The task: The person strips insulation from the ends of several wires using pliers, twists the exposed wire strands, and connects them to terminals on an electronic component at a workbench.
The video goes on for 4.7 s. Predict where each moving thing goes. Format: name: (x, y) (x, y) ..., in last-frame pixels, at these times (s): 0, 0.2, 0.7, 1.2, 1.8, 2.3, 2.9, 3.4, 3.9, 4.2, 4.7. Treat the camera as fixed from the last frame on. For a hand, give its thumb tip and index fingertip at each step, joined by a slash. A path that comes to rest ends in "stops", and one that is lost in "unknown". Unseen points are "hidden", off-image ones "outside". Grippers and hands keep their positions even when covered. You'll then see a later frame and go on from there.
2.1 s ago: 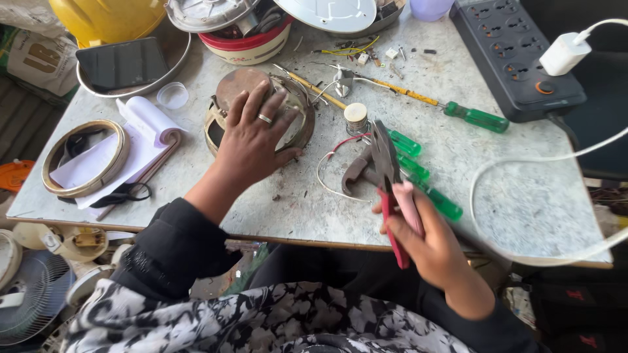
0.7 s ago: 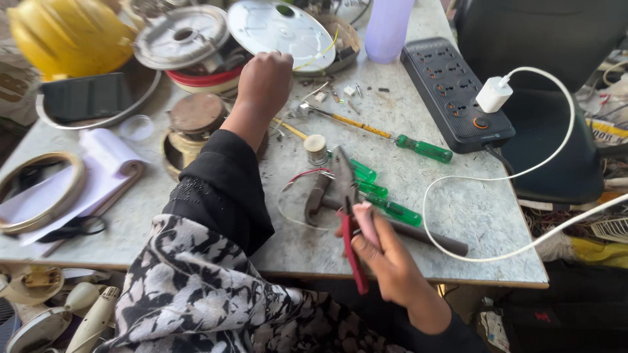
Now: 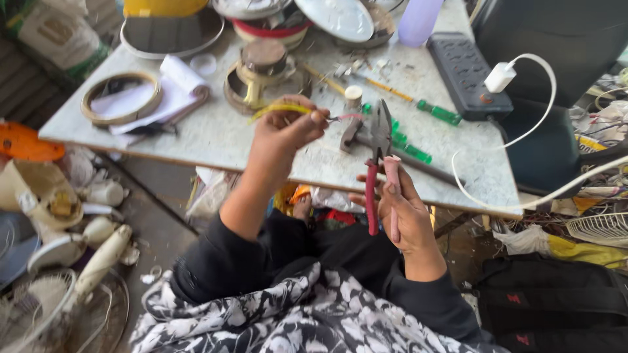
pliers with red and pink handles: (382, 162) (358, 186) (279, 265) (279, 265) (290, 266) (281, 309) (282, 306) (283, 301) (289, 293) (285, 298) (288, 289)
thin yellow wires: (286, 108) (269, 170) (209, 262) (201, 273) (216, 273) (219, 260) (265, 265) (247, 239) (243, 235) (238, 240) (223, 237)
left hand: (313, 117)/(311, 107) (305, 172)/(300, 161) (251, 238)/(239, 234) (250, 253)/(240, 250) (263, 255)/(256, 248) (265, 249)/(259, 241) (308, 263)/(306, 257) (281, 239)/(289, 232) (275, 236)/(278, 229) (272, 238)/(274, 229) (255, 232)/(259, 226)
right hand: (392, 188)/(385, 162) (375, 212)/(364, 180) (309, 299)/(294, 251) (301, 305)/(302, 252) (306, 277)/(298, 245) (275, 297)/(271, 287) (336, 242)/(328, 245) (284, 292)/(283, 284) (296, 297)/(290, 288) (296, 284)/(285, 290) (294, 290)/(289, 277)

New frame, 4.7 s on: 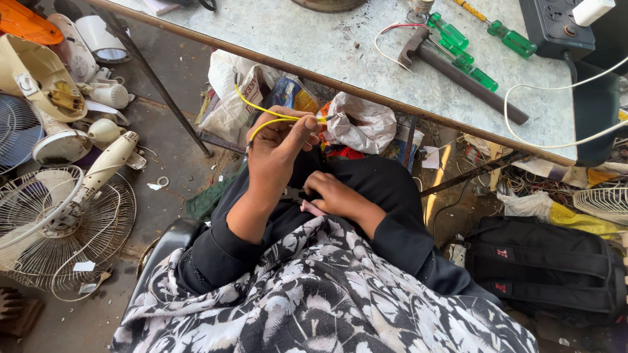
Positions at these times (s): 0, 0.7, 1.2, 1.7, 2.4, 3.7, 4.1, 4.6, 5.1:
pliers with red and pink handles: (308, 202) (324, 191) (364, 151) (372, 161) (354, 167) (369, 145) (379, 136) (376, 126) (381, 107)
thin yellow wires: (278, 117) (307, 101) (317, 105) (319, 128) (324, 128) (322, 112) (337, 98) (303, 65) (344, 62)
left hand: (308, 121)/(309, 118) (302, 115)/(307, 93) (310, 116)/(319, 117) (327, 131)/(331, 142) (337, 141)/(337, 130) (327, 110)/(335, 99) (329, 110)/(336, 91) (324, 55)/(323, 47) (363, 57)/(358, 51)
right hand: (310, 206)/(308, 193) (331, 188)/(326, 181) (359, 144)/(348, 140) (364, 152)/(358, 138) (349, 159)/(344, 148) (383, 175)/(346, 149) (385, 171)/(352, 141) (380, 160)/(353, 132) (387, 141)/(363, 116)

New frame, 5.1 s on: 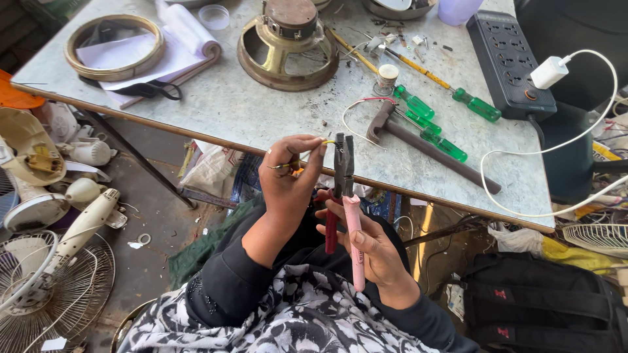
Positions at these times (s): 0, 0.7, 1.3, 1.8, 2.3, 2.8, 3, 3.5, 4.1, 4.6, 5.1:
pliers with red and pink handles: (344, 201) (357, 186) (361, 183) (360, 179) (364, 136) (354, 135) (353, 137) (350, 154) (342, 146) (359, 139) (349, 145)
thin yellow wires: (302, 157) (315, 156) (324, 158) (314, 169) (323, 114) (312, 119) (311, 119) (307, 129) (310, 113) (326, 107) (310, 99)
left hand: (322, 150)/(315, 146) (341, 147)/(338, 139) (346, 149)/(342, 141) (349, 154)/(344, 147) (353, 102)/(353, 99) (339, 108)/(336, 105) (339, 111)/(336, 108) (337, 124)/(336, 115) (330, 107)/(336, 101) (323, 106)/(327, 85) (328, 105)/(329, 96)
right hand: (355, 233)/(332, 199) (371, 212)/(346, 183) (380, 211)/(349, 184) (366, 208)/(348, 193) (366, 150)/(348, 150) (365, 149)/(352, 162) (356, 150)/(344, 146) (342, 165)/(328, 175) (340, 154)/(320, 151) (361, 159)/(349, 133) (346, 169)/(354, 140)

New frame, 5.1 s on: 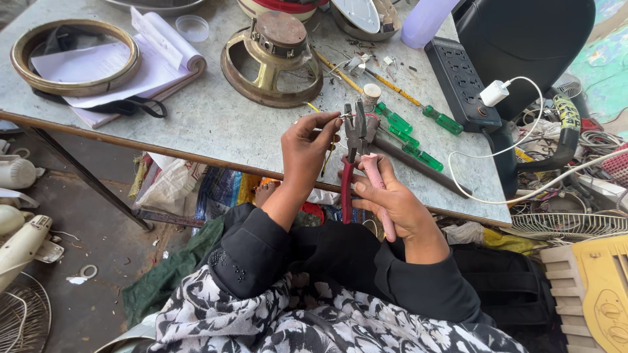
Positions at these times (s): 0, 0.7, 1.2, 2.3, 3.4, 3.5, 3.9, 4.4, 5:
pliers with red and pink handles: (359, 162) (362, 166) (363, 163) (364, 154) (396, 150) (391, 151) (386, 162) (377, 174) (375, 173)
thin yellow wires: (319, 116) (329, 127) (337, 109) (316, 106) (337, 135) (336, 126) (318, 127) (322, 145) (315, 136)
left hand: (338, 122)/(339, 113) (344, 135)/(348, 124) (344, 135)/(347, 125) (320, 118)/(303, 91) (359, 146)/(353, 108) (365, 152)/(363, 119) (344, 131)/(349, 122) (344, 143)/(353, 132) (345, 137)/(350, 128)
right hand: (360, 185)/(361, 156) (356, 189)/(365, 167) (356, 182)/(363, 162) (378, 168)/(341, 150) (389, 169)/(383, 138) (382, 172)/(376, 142) (379, 188)/(376, 150) (373, 198)/(371, 159) (373, 200)/(373, 160)

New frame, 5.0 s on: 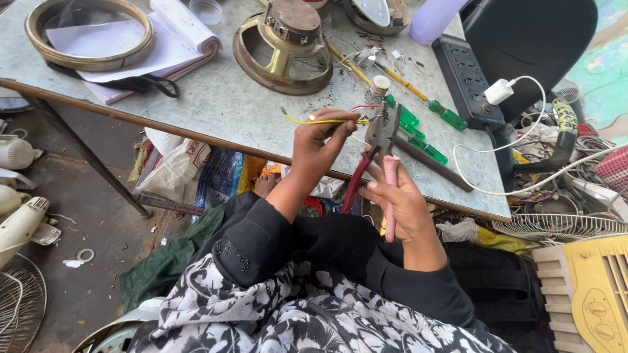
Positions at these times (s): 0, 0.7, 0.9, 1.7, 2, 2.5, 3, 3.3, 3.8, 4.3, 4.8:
pliers with red and pink handles: (378, 162) (368, 160) (367, 162) (368, 158) (360, 159) (360, 158) (362, 162) (366, 151) (396, 145) (427, 126) (427, 131)
thin yellow wires: (322, 122) (321, 112) (318, 112) (320, 112) (320, 113) (319, 114) (324, 117) (318, 107) (319, 104) (333, 114) (340, 116)
left hand: (352, 124)/(357, 115) (345, 117)/(351, 113) (343, 116)/(350, 110) (348, 119)/(356, 114) (348, 118)/(354, 113) (346, 117)/(353, 113) (349, 121)/(356, 116) (340, 111)/(345, 104) (327, 106)/(336, 102) (339, 119)/(347, 119) (358, 128)/(363, 125)
right hand: (375, 187)/(377, 150) (362, 186)/(361, 154) (361, 187)/(361, 155) (361, 176)/(354, 153) (355, 166)/(344, 161) (359, 163)/(343, 158) (349, 166)/(344, 176) (373, 152)/(342, 144) (398, 149)/(368, 139) (412, 141)/(433, 115) (384, 142)/(390, 123)

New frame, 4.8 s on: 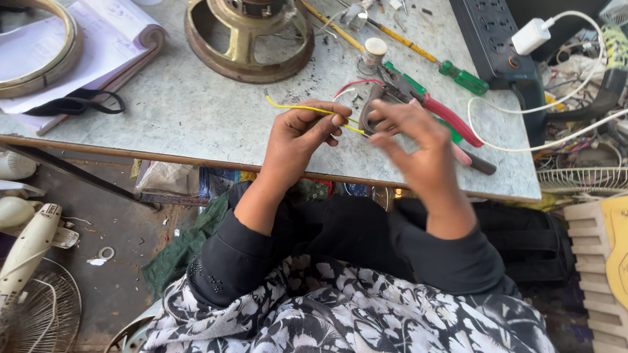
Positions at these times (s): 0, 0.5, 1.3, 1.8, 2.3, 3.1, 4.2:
thin yellow wires: (314, 110) (369, 169) hidden hidden hidden hidden hidden
short black wire: (361, 132) (342, 128) (315, 122) (307, 112) (349, 129) (359, 148) (358, 148)
left hand: (338, 122)/(345, 117) (347, 148)/(354, 139) (308, 138)/(309, 124) (307, 119)/(317, 100) (351, 137)/(350, 129) (355, 149)/(350, 144) (357, 144)/(350, 140)
right hand: (373, 138)/(378, 112) (398, 192)/(397, 180) outside (471, 251)/(465, 244) (403, 180)/(402, 167) (360, 151)/(370, 144) (359, 153)/(368, 149)

